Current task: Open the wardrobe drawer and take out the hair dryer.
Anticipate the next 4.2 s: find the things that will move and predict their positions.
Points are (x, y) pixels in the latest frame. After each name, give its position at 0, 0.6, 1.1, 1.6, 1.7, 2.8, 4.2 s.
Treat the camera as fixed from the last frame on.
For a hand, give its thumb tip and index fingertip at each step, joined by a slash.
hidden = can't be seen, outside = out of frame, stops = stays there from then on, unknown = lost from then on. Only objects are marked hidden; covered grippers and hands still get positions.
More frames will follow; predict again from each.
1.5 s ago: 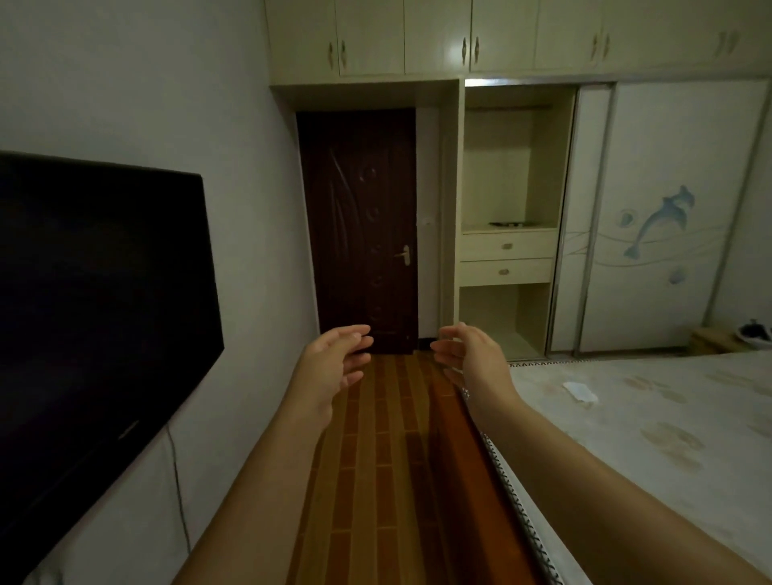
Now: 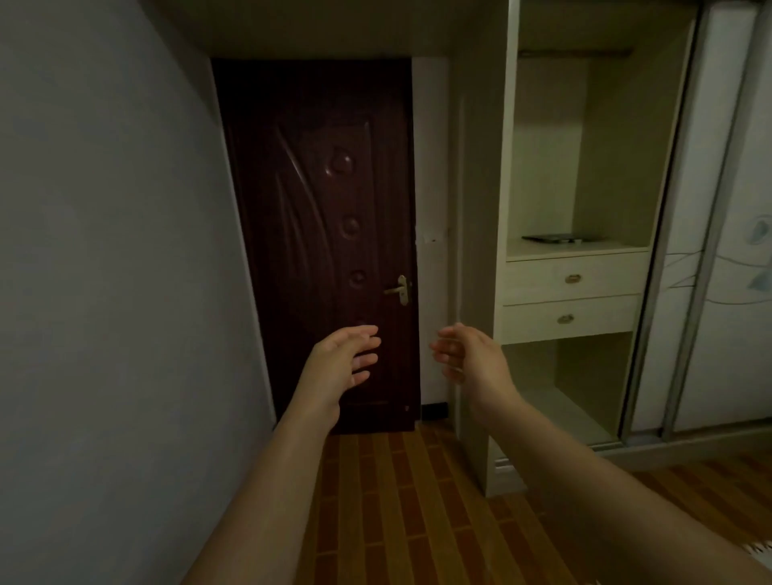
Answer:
left hand: (365, 335)/(379, 327) (404, 278)/(412, 276) (474, 255)/(480, 253) (537, 245)/(543, 243) (546, 244)/(551, 242) (569, 266)/(572, 263) (588, 284)/(584, 284)
right hand: (457, 327)/(438, 332) (458, 275)/(446, 278) (514, 259)/(504, 261) (567, 249)/(559, 252) (577, 248)/(568, 250) (592, 264)/(589, 264) (594, 286)/(595, 282)

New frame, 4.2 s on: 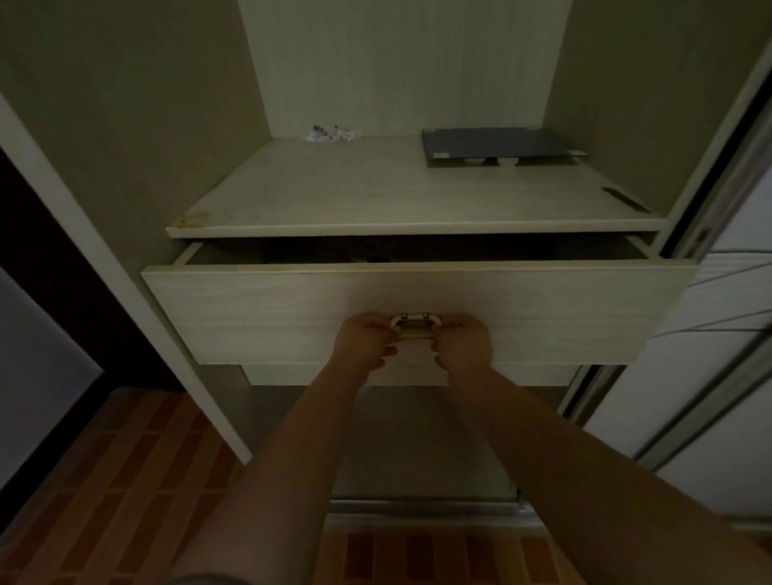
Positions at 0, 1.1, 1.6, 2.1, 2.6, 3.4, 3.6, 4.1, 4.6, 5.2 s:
cream wooden drawer with metal handle: (415, 321) (416, 393) (417, 391) (417, 391) (417, 391) (417, 391) (417, 391) (417, 391) (417, 385) (414, 311)
black hair dryer with silver grille: hidden hidden (394, 312) (394, 312) (392, 335) (387, 269) (394, 226) (412, 199) (462, 259) (458, 196)
left hand: (402, 329)/(395, 326) (368, 317)/(380, 328) (376, 206)/(392, 210) (383, 153)/(398, 158) (381, 157)/(394, 160) (376, 154)/(392, 160) (362, 142)/(381, 145) (317, 218)/(339, 217) (370, 284)/(385, 295) (364, 219)/(379, 221)
right hand: (431, 328)/(431, 322) (494, 321)/(479, 325) (457, 209)/(445, 217) (385, 293)/(391, 293) (412, 363)/(407, 351) (381, 304)/(385, 297) (372, 263)/(380, 264) (392, 234)/(395, 237) (439, 296)/(438, 291) (434, 241)/(436, 233)

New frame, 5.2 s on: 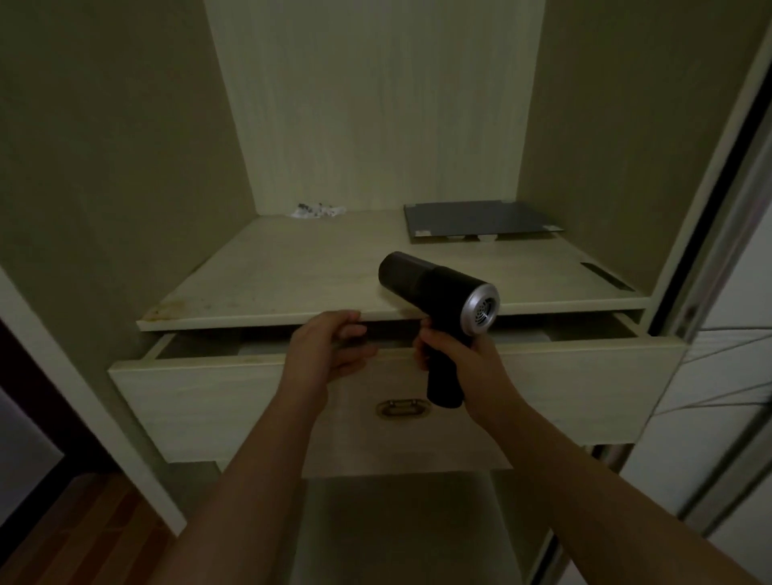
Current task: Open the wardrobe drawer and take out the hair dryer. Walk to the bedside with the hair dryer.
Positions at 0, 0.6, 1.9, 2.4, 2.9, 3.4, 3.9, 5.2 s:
cream wooden drawer with metal handle: (403, 406) (400, 375) (116, 409) hidden hidden hidden hidden hidden
black hair dryer with silver grille: (443, 302) (430, 275) outside hidden hidden hidden hidden hidden
left hand: (346, 312)/(362, 313) (348, 297)/(364, 296) outside unknown
right hand: (421, 336)/(422, 327) (413, 314)/(414, 306) outside unknown

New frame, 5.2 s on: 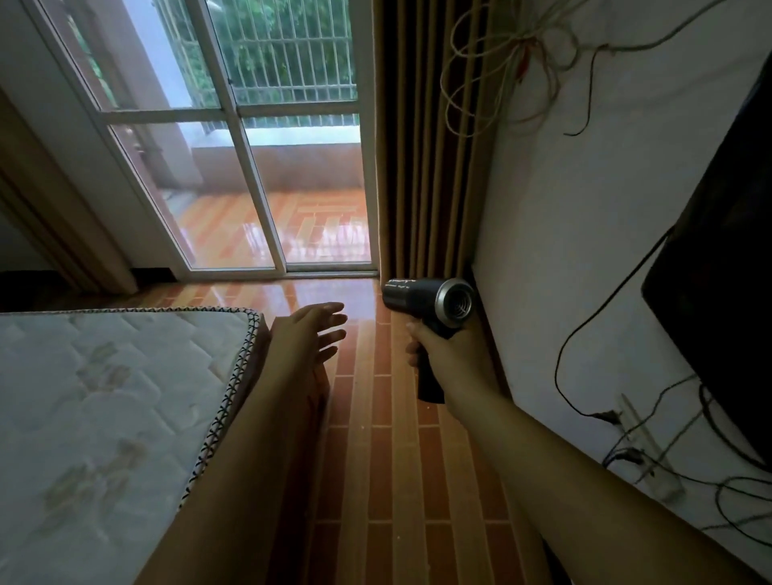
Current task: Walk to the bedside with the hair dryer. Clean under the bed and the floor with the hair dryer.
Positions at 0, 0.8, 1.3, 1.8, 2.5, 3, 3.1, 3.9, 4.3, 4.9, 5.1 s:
black hair dryer with silver grille: (429, 306) (362, 415) (340, 479) (327, 489) (316, 505) (325, 467) (328, 462) (332, 424) (332, 419) (332, 403) (331, 417)
left hand: (330, 310)/(345, 304) (329, 428)/(337, 424) (319, 476)/(324, 472) (317, 473)/(322, 468) (306, 482)/(312, 477) (311, 468)/(317, 464) (314, 459)/(320, 454) (320, 415)/(323, 412) (319, 412)/(324, 408) (323, 409)/(327, 406) (322, 419)/(326, 416)
right hand: (410, 328)/(411, 327) (353, 430)/(357, 430) (336, 494)/(338, 493) (324, 504)/(326, 502) (311, 519)/(313, 517) (318, 480)/(322, 477) (321, 474)/(325, 471) (326, 434)/(330, 433) (326, 427)/(329, 426) (324, 409)/(330, 413) (323, 425)/(328, 427)

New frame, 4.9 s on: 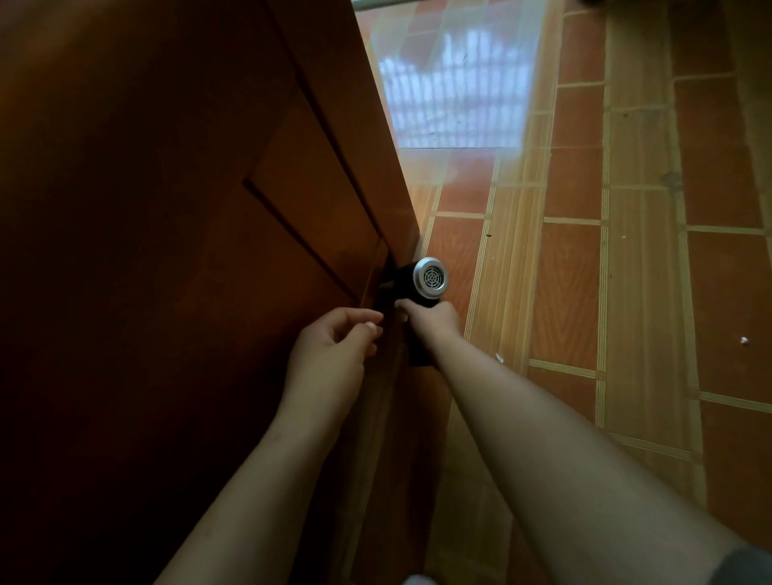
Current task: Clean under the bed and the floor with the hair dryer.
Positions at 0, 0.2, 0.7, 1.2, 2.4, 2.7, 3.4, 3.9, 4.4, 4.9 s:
black hair dryer with silver grille: (419, 286) (410, 325) (356, 511) outside (410, 374) (409, 315) (421, 307) (525, 361) (480, 350) (769, 329)
left hand: (370, 321)/(386, 311) (361, 363)/(380, 352) outside outside (347, 448)/(367, 429) (368, 387)/(384, 372) (388, 318)/(402, 307) (459, 336)/(476, 327) (448, 359)/(463, 352) (625, 335)/(640, 329)
right hand: (394, 301)/(412, 309) (384, 349)/(401, 350) (334, 553)/(347, 548) outside (381, 403)/(396, 404) (380, 339)/(393, 337) (388, 328)/(399, 330) (510, 383)/(535, 372) (469, 379)/(490, 369) (735, 346)/(751, 364)

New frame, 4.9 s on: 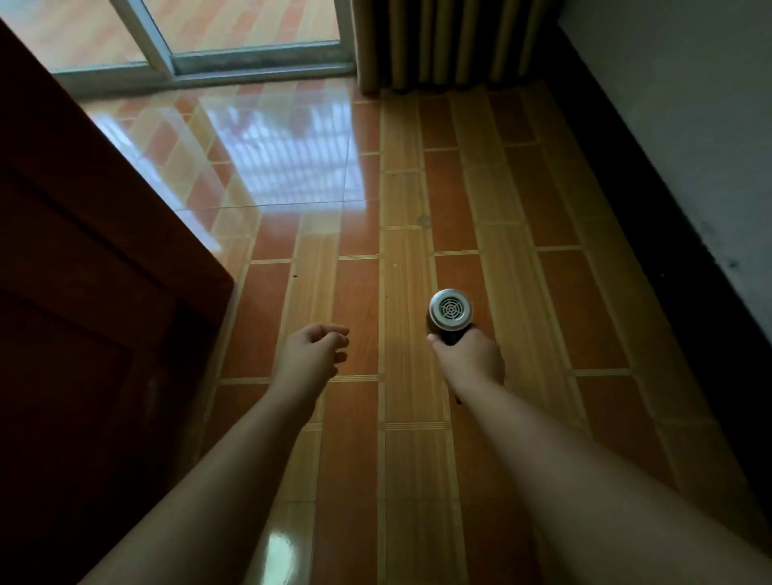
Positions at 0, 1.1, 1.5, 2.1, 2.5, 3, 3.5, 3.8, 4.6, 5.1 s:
black hair dryer with silver grille: (449, 317) (392, 242) (477, 249) (521, 359) (528, 355) (407, 486) outside outside outside outside
left hand: (340, 338)/(352, 331) (323, 293)/(335, 289) (375, 294)/(387, 292) (411, 384)/(420, 377) (373, 448)/(387, 439) (303, 557)/(322, 541) outside outside outside outside
right hand: (430, 333)/(448, 344) (376, 255)/(395, 264) (459, 261)/(475, 274) (506, 378)/(518, 393) (512, 372)/(526, 388) (387, 515)/(411, 505) outside outside outside outside

